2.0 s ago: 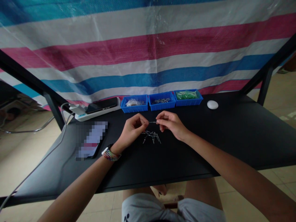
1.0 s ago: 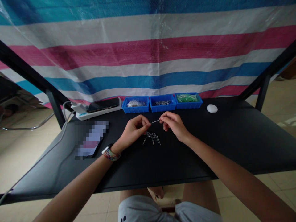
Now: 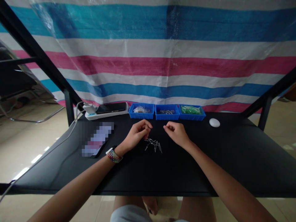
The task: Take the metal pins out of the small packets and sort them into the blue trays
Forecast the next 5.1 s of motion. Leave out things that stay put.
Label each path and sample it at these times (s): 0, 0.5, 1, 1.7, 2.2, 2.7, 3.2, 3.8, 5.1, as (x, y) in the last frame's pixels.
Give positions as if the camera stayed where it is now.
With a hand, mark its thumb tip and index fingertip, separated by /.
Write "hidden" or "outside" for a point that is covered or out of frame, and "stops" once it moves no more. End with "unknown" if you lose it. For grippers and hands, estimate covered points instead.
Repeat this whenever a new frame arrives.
thin metal pin: hidden hidden (159, 143) (161, 141) (156, 135) (156, 131) (157, 128) (157, 130) hidden
left hand: (152, 129)/(151, 129) (152, 129)/(151, 130) (153, 131)/(152, 131) (151, 130)/(151, 130) (154, 132)/(149, 139) (155, 131)/(151, 132) (152, 128)/(151, 132) (153, 130)/(152, 133) (153, 130)/(153, 136)
right hand: (164, 127)/(168, 133) (161, 141)/(156, 144) (162, 141)/(159, 143) (165, 141)/(165, 142) (159, 135)/(160, 135) (161, 128)/(161, 135) (160, 129)/(162, 131) (161, 129)/(161, 129) (162, 140)/(160, 140)

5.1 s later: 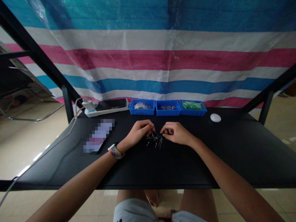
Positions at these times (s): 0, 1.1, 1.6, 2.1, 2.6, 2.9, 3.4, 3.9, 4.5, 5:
thin metal pin: (160, 135) (159, 130) (159, 127) (158, 126) (158, 126) (158, 125) (159, 123) hidden hidden hidden
thin metal pin: hidden hidden hidden hidden hidden hidden hidden hidden (155, 138) (160, 122)
left hand: (154, 125)/(154, 131) (155, 127)/(154, 135) (157, 129)/(153, 132) (154, 125)/(154, 130) (156, 126)/(153, 131) (157, 127)/(152, 128) (157, 128)/(154, 124) (150, 125)/(152, 124) (151, 127)/(152, 127) (157, 122)/(156, 126)
right hand: (163, 135)/(161, 135) (164, 131)/(164, 131) (163, 126)/(164, 127) (162, 126)/(164, 127) (161, 127)/(162, 125) (164, 125)/(164, 124) (163, 123)/(165, 123) (170, 118)/(168, 117) (159, 139)/(154, 140) (161, 123)/(162, 122)

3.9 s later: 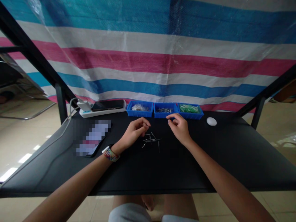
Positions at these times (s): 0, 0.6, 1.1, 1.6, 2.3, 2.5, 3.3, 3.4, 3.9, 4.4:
thin metal pin: hidden (152, 141) (158, 125) (156, 123) (155, 124) (157, 123) stops
left hand: (148, 128)/(150, 127) (149, 130)/(150, 130) (156, 125)/(153, 129) (153, 125)/(151, 127) (153, 124)/(152, 127) (154, 125)/(151, 127) (153, 123)/(150, 126) stops
right hand: (168, 121)/(166, 120) (157, 142)/(152, 143) (159, 126)/(160, 125) (159, 123)/(158, 123) (158, 125)/(159, 125) (159, 124)/(160, 122) (159, 125)/(160, 126) (159, 125)/(160, 126) (158, 122)/(159, 126) (158, 123)/(159, 123)

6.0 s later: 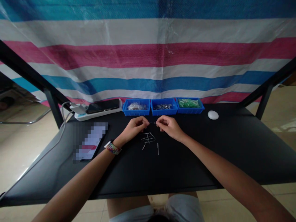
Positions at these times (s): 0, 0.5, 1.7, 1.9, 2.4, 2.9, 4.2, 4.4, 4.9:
thin metal pin: (153, 123) (153, 123) (153, 125) (153, 125) (165, 108) hidden hidden hidden hidden
thin metal pin: (153, 136) (153, 136) (153, 136) (153, 136) (153, 136) (151, 135) (153, 128) (153, 128) (152, 126)
right hand: (156, 124)/(157, 124) (157, 122)/(157, 124) (155, 127)/(155, 121) (156, 126)/(157, 125) (169, 110)/(168, 108) (152, 135)/(149, 134) (157, 129)/(157, 128) (158, 129)/(156, 129) (154, 130)/(154, 127)

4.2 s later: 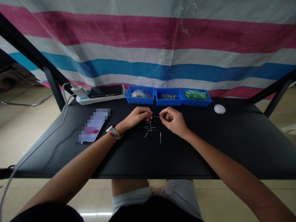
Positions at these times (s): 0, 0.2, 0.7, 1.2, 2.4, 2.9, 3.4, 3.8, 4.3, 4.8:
thin metal pin: (156, 116) (157, 117) (156, 114) (156, 114) (156, 114) (157, 114) (158, 113) (172, 97) hidden hidden
left hand: (153, 113)/(151, 119) (154, 115)/(152, 120) (154, 116)/(151, 116) (153, 114)/(152, 115) (154, 115)/(151, 111) (154, 116)/(152, 116) (155, 116)/(153, 112) (155, 116)/(154, 112) (151, 110)/(152, 108) (152, 110)/(152, 109)
right hand: (161, 118)/(160, 117) (161, 118)/(160, 117) (158, 119)/(158, 116) (159, 116)/(159, 119) (160, 116)/(161, 116) (160, 117)/(161, 112) (162, 114)/(164, 113) (175, 99)/(176, 100) (154, 125)/(147, 127) (164, 118)/(161, 120)

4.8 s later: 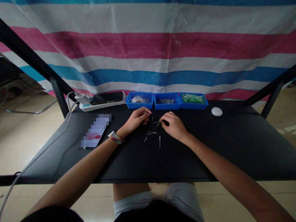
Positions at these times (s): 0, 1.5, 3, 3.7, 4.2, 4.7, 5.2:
thin metal pin: (157, 122) (156, 119) (169, 101) hidden hidden hidden hidden
left hand: (151, 115)/(151, 114) (154, 121)/(150, 120) (150, 117)/(149, 118) (151, 117)/(150, 119) (152, 116)/(149, 122) (154, 119)/(152, 119) (154, 118)/(151, 117)
right hand: (163, 121)/(160, 124) (160, 119)/(160, 121) (173, 103)/(171, 102) (162, 118)/(161, 120) (159, 119)/(160, 121) (159, 118)/(160, 116) (158, 118)/(159, 121)

